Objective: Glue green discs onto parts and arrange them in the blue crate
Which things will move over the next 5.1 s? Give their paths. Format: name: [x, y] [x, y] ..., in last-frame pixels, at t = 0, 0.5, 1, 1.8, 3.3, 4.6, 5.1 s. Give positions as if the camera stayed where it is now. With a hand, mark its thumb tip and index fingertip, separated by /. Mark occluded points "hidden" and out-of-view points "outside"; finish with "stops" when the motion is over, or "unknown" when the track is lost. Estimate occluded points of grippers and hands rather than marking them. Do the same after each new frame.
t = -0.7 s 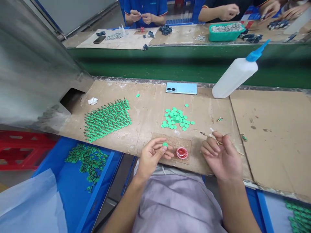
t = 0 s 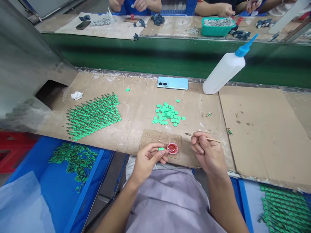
thin wooden glue brush: [203, 137] [190, 143] [187, 144] [190, 147] [181, 164] [186, 143] [196, 148]
green plastic disc: [161, 149] [162, 152] [162, 152] [163, 153] [165, 159] stops
left hand: [165, 151]/[164, 147] [165, 155]/[165, 149] [165, 155]/[167, 149] [166, 157]/[168, 150] [163, 160]/[171, 158] [167, 162]/[169, 156] [166, 161]/[169, 154]
right hand: [200, 137]/[194, 136] [181, 142]/[178, 151] [177, 143]/[176, 153] [179, 147]/[174, 152] [164, 164]/[168, 167] [176, 144]/[175, 153] [182, 149]/[176, 152]

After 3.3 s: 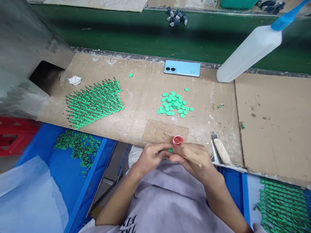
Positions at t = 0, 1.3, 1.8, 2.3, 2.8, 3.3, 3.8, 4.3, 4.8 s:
thin wooden glue brush: [189, 158] [195, 135] [206, 142] [198, 147] [192, 152] [223, 159] [226, 131] [221, 142] [213, 141]
small green and black figurine: hidden hidden hidden hidden hidden hidden [212, 133] [203, 136] [199, 135]
left hand: [168, 151]/[176, 150] [171, 154]/[174, 148] [171, 152]/[174, 146] [171, 153]/[174, 146] [168, 151]/[175, 148] [169, 152]/[174, 148] [170, 148]/[173, 146] [171, 149]/[172, 146] [172, 150]/[171, 144]
right hand: [170, 157]/[173, 159] [183, 136]/[181, 145] [190, 142]/[183, 145] [184, 148]/[176, 152] [174, 153]/[172, 157] [198, 155]/[186, 154] [208, 134]/[208, 123] [198, 137]/[199, 131] [196, 139]/[198, 130]

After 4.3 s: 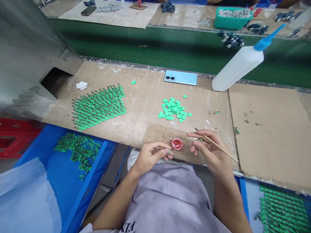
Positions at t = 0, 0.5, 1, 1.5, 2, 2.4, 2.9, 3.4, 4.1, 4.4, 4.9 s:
thin wooden glue brush: [216, 145] [209, 144] [209, 149] [208, 152] [208, 163] [211, 166] [211, 167] [212, 167] [216, 167] [217, 167] [219, 173]
green plastic disc: [168, 149] [168, 148] [170, 149] [170, 147] [176, 156] [177, 166] [176, 170] [180, 174] stops
small green and black figurine: [200, 139] [197, 138] [194, 140] [191, 142] [182, 155] [181, 162] [180, 166] [182, 168] [182, 171] stops
left hand: [170, 151]/[171, 149] [171, 151]/[171, 146] [173, 150]/[174, 145] [174, 149]/[173, 145] [178, 158]/[178, 152] [181, 170]/[179, 165] [182, 177]/[176, 171] [181, 176]/[180, 177] [180, 173]/[178, 178] [183, 177]/[177, 177] [181, 178]/[174, 179]
right hand: [195, 140]/[196, 134] [194, 141]/[196, 133] [194, 140]/[193, 139] [192, 144]/[187, 140] [185, 157]/[181, 156] [186, 161]/[181, 164] [184, 163]/[181, 168] [186, 164]/[182, 172] [181, 167]/[183, 167] [181, 165]/[185, 167] [180, 169]/[184, 170]

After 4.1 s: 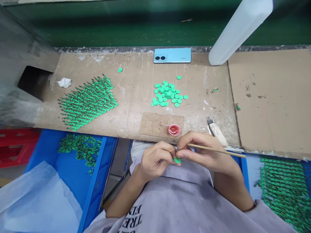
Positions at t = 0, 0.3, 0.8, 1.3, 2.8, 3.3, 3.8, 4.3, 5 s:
thin wooden glue brush: [213, 150] [214, 149] [216, 155] [214, 155] [202, 149] [204, 148] [202, 146] [202, 145] [199, 147]
green plastic disc: [178, 161] [178, 161] [177, 162] [177, 162] [176, 159] [181, 160] [178, 158] [177, 157] [175, 155]
small green and black figurine: [178, 157] [178, 157] [177, 159] [176, 158] [178, 154] [181, 155] [179, 153] [178, 151] [176, 150]
left hand: [177, 159]/[175, 164] [180, 163]/[174, 164] [179, 163]/[171, 166] [176, 162]/[174, 169] [173, 156]/[165, 168] [183, 163]/[164, 166] [178, 159]/[161, 165] [181, 159]/[163, 161] [177, 155]/[164, 161]
right hand: [177, 154]/[179, 153] [177, 152]/[181, 153] [176, 156]/[180, 156] [176, 157]/[179, 158] [177, 147]/[178, 149] [180, 148]/[179, 149] [176, 147]/[177, 147] [175, 144]/[176, 144] [175, 144]/[175, 144]

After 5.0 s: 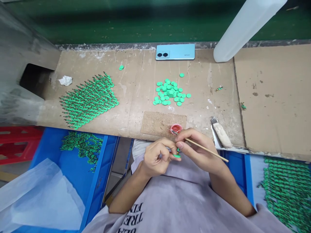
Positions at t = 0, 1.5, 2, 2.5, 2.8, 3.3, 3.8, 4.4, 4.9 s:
thin wooden glue brush: [203, 148] hidden hidden [222, 135] [262, 113] [239, 108] [226, 96] [230, 110] [213, 115]
small green and black figurine: [219, 89] [219, 89] [219, 89] [219, 89] [219, 89] [219, 89] [219, 88] [218, 106] [201, 112]
pair of green discs: [121, 67] [121, 67] [121, 67] [121, 67] [121, 67] [121, 67] [129, 69] [132, 71] [132, 71]
left hand: [179, 155]/[166, 162] [122, 98]/[124, 99] [110, 90]/[116, 91] [112, 87]/[117, 86] [155, 106]/[158, 97] [131, 81]/[132, 75] [128, 74]/[131, 73] [169, 103]/[172, 99] [160, 99]/[163, 99]

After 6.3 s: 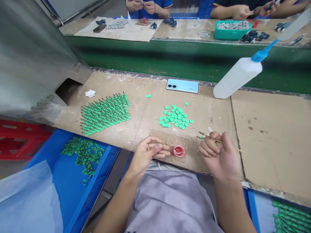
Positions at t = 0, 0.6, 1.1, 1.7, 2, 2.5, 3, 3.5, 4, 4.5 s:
thin wooden glue brush: [222, 142] [214, 146] [197, 145] [193, 145] [197, 146] [198, 156] [203, 156] [209, 159] [207, 163] [201, 162]
green plastic disc: [165, 135] [166, 151] [165, 152] [166, 155] [167, 156] [171, 159] [166, 158] [168, 161] [169, 166] [169, 167]
left hand: [164, 146]/[162, 143] [170, 153]/[171, 149] [169, 154]/[169, 149] [169, 159]/[170, 153] [171, 158]/[171, 154] [176, 164]/[175, 157] [173, 159]/[170, 158] [172, 163]/[172, 161] [175, 170]/[171, 165] [177, 174]/[170, 166]
right hand: [223, 131]/[212, 139] [203, 143]/[201, 143] [188, 145]/[185, 153] [184, 145]/[183, 154] [186, 146]/[183, 153] [186, 158]/[180, 159] [192, 158]/[184, 160] [201, 161]/[190, 163] [194, 164]/[185, 167] [188, 164]/[180, 168]

